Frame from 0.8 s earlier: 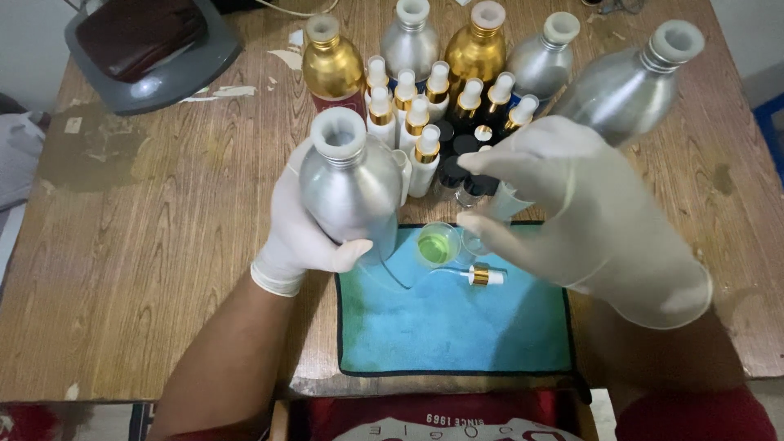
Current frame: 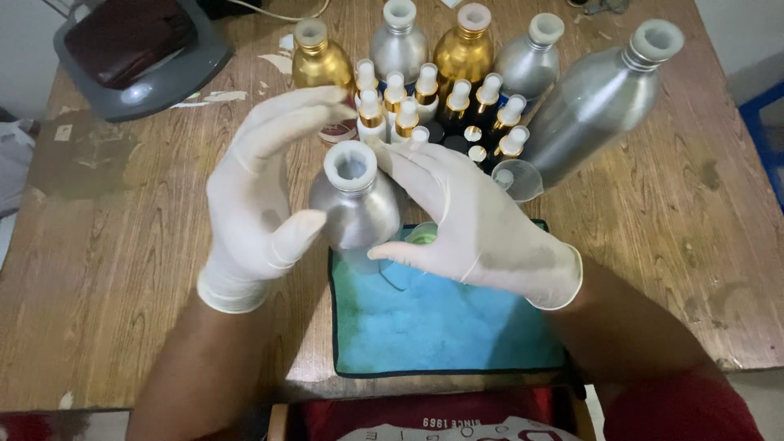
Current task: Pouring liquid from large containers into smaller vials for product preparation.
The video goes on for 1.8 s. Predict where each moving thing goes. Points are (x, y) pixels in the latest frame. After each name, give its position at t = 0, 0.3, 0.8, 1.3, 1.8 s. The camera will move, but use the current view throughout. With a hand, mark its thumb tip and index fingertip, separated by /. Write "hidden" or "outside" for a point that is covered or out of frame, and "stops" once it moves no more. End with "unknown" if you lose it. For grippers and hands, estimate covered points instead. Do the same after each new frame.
left hand: (325, 226)/(324, 115) (349, 222)/(385, 147) (334, 192)/(373, 139) (327, 187)/(358, 142) (349, 219)/(374, 119)
right hand: (373, 263)/(369, 143) (372, 262)/(364, 148) (381, 268)/(390, 150) (377, 265)/(380, 153) (376, 265)/(377, 149)

